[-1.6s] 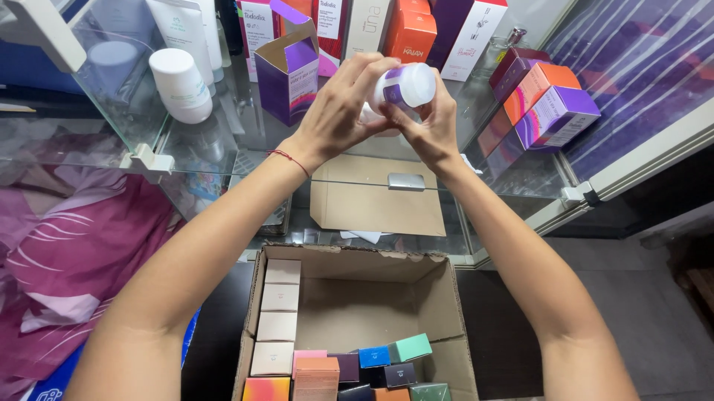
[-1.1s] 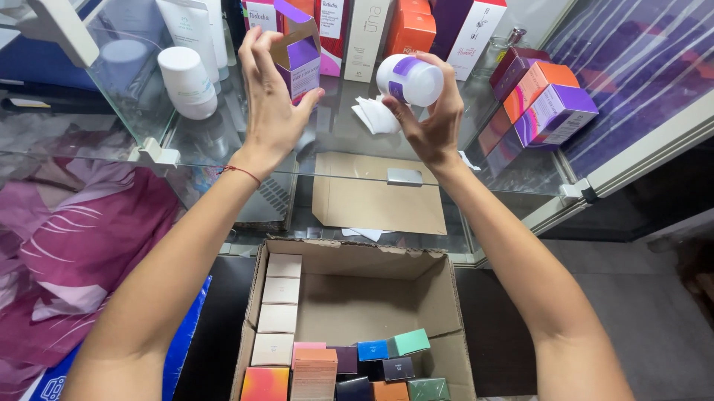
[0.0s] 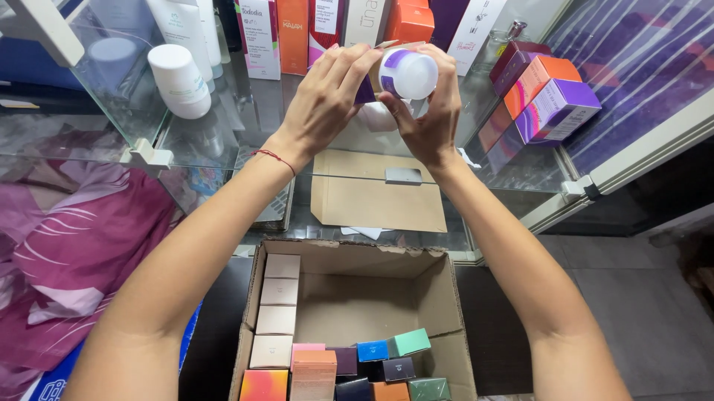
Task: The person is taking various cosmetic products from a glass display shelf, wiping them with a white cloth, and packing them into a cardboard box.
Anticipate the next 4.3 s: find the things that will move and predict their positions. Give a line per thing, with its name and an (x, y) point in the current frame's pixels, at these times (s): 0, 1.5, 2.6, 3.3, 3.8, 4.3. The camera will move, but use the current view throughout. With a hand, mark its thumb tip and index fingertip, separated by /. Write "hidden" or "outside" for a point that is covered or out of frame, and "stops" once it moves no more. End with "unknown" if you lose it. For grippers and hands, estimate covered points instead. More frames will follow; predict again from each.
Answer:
purple Tododia carton: (365, 85) (375, 74) (365, 81) (363, 84) (361, 82) (362, 75)
left hand: (380, 81)/(378, 51) (376, 99)/(372, 66) (374, 103)/(368, 52) (380, 96)/(373, 50) (378, 96)/(366, 47) (372, 97)/(357, 43)
right hand: (381, 95)/(419, 54) (399, 78)/(418, 64) (385, 90)/(375, 70) (380, 95)/(370, 77) (378, 95)/(368, 79) (385, 92)/(378, 61)

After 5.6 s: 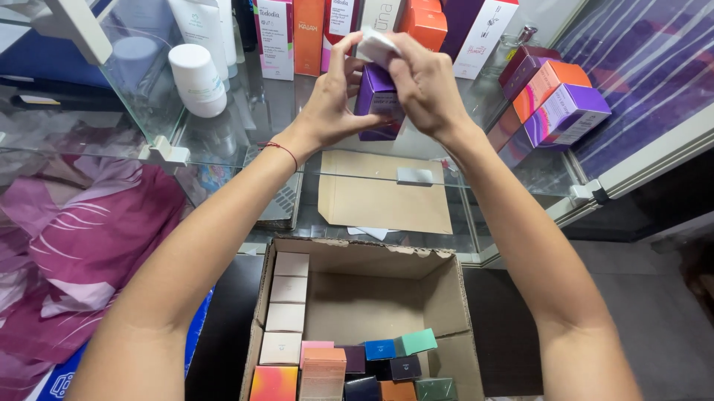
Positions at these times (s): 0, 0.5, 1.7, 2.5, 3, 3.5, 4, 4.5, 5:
purple Tododia carton: (379, 94) (380, 90) (378, 47) (367, 31) (380, 50) (372, 40) (361, 36) (388, 43) (371, 32)
white cloth: (378, 48) (391, 94) (382, 74) (375, 68) (428, 36) (409, 44) (383, 79) (400, 84) (368, 117)
left hand: (394, 117)/(367, 36) (383, 106)/(376, 81) (365, 28)/(400, 52) (350, 13)/(382, 18) (376, 30)/(392, 36) (359, 22)/(381, 25) (363, 18)/(362, 11) (400, 55)/(370, 3) (389, 50)/(345, 4)
right hand: (397, 59)/(371, 37) (395, 91)/(381, 70) (394, 84)/(376, 58) (386, 82)/(379, 42) (427, 43)/(426, 19) (407, 49)/(386, 32) (389, 72)/(374, 61) (399, 70)/(384, 61) (369, 133)/(407, 62)

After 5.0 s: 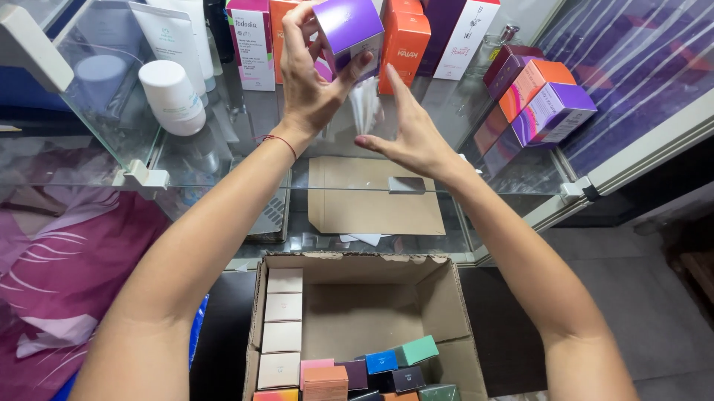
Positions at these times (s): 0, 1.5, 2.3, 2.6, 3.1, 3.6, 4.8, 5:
purple Tododia carton: (350, 38) (572, 39) (572, 38) (580, 40) stops
tall peach and orange carton: (325, 383) (325, 383) (325, 383) (325, 383) (325, 383) (321, 382) (376, 91) (376, 89)
left hand: (370, 55)/(322, 9) (376, 75)/(353, 28) (374, 75)/(355, 34) (370, 86)/(363, 48) (338, 91)/(325, 58) (332, 86)/(318, 53) (375, 99)/(386, 59) (370, 88)/(388, 59)
right hand: (354, 140)/(389, 65) (550, 41)/(613, 16) (549, 44)/(625, 0) (518, 43)/outside (361, 256)/(349, 239) (315, 398)/(304, 357) (378, 80)/(373, 65) (380, 79)/(372, 67)

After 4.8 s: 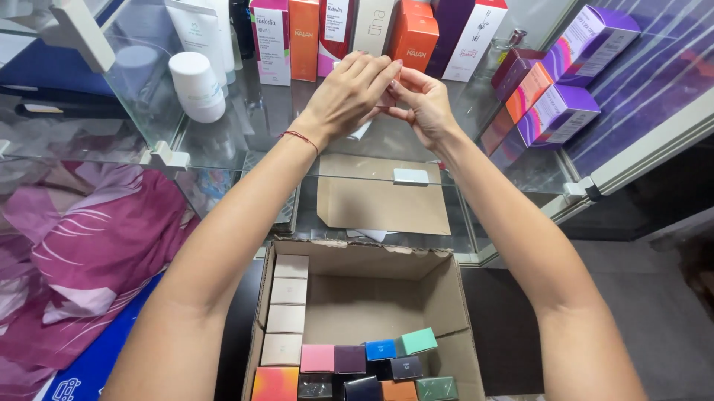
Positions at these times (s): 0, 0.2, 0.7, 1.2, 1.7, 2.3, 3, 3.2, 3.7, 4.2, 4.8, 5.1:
tall peach and orange carton: (387, 94) (388, 91) (387, 86) (387, 78) (391, 75) (391, 73) (362, 56) (362, 52) (352, 49) (380, 92) (351, 80) (333, 73)
white bottle with orange cap: hidden hidden hidden hidden hidden hidden hidden hidden (418, 65) (422, 65) (389, 68) (370, 52)
left hand: (386, 101)/(398, 62) (382, 90)/(400, 62) (380, 81)/(399, 61) (365, 84)/(393, 54) (388, 81)/(393, 73) (378, 74)/(396, 54) (385, 67)/(403, 59) (392, 74)/(406, 74) (374, 57)/(388, 47) (382, 103)/(379, 79) (395, 84)/(383, 36) (381, 74)/(360, 22)
right hand: (389, 82)/(385, 68) (391, 81)/(384, 69) (392, 80)/(383, 67) (405, 72)/(407, 52) (420, 82)/(398, 77) (403, 72)/(406, 93) (389, 81)/(389, 89) (385, 88)/(386, 83) (406, 68)/(407, 62) (410, 69)/(426, 78) (370, 101)/(384, 76) (346, 155)/(349, 126)

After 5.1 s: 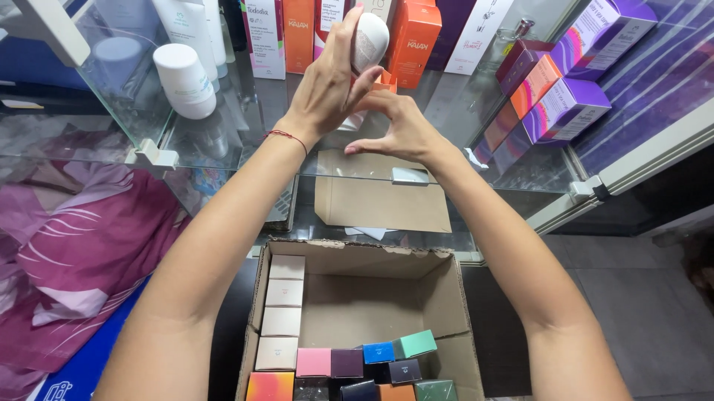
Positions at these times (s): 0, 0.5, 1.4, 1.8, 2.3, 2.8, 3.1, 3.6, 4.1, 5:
white cloth: (353, 120) (369, 98) (355, 85) (361, 77) (376, 57) (353, 94) (378, 61) (376, 68) (399, 61) (375, 60)
white bottle with orange cap: (369, 42) (335, 27) (359, 53) (365, 64) (366, 81) (365, 56) (372, 84) (386, 75) (387, 82) (367, 46)
left hand: (382, 65)/(359, 10) (334, 29)/(340, 4) (330, 24)/(391, 60) (338, 32)/(384, 75) (365, 62)/(378, 83) (364, 53)/(376, 54) (355, 40)/(395, 54) (349, 30)/(401, 62) (383, 92)/(402, 66) (366, 66)/(376, 53)
right hand: (344, 152)/(348, 121) (382, 110)/(387, 109) (377, 100)/(353, 85) (376, 96)/(353, 78) (406, 80)/(380, 51) (361, 114)/(347, 99) (394, 79)/(376, 54) (383, 88)/(360, 73) (420, 73)/(399, 56) (399, 81)/(381, 54)

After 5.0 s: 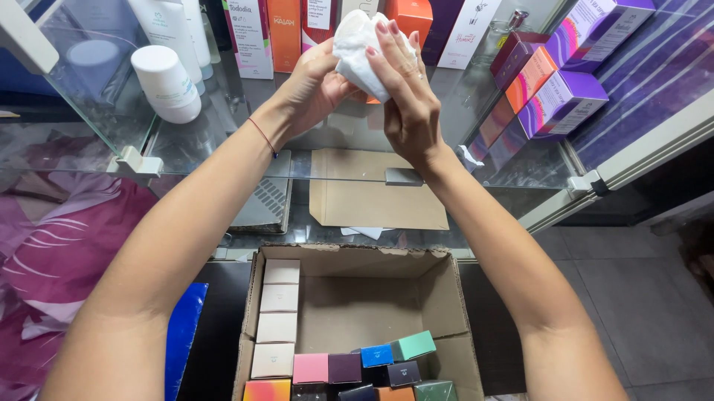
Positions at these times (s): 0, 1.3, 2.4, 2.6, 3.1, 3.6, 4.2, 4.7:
white cloth: (364, 58) (357, 138) stops
tall peach and orange carton: (320, 63) (320, 63) (365, 92) (367, 92) (369, 88) stops
white bottle with orange cap: (356, 42) (356, 32) (410, 48) (402, 52) (409, 51) (411, 51) (405, 57) (404, 58)
left hand: (356, 63)/(366, 50) (358, 51)/(353, 12) (376, 110)/(362, 74) (376, 108)/(361, 74) (383, 97)/(367, 71) (381, 97)/(369, 52) (382, 94)/(372, 44) (383, 94)/(374, 44)
right hand: (390, 78)/(370, 51) (370, 83)/(374, 73) (411, 55)/(433, 37) (403, 59)/(423, 37) (414, 52)/(427, 41) (418, 51)/(427, 43) (411, 52)/(420, 41) (410, 52)/(418, 43)

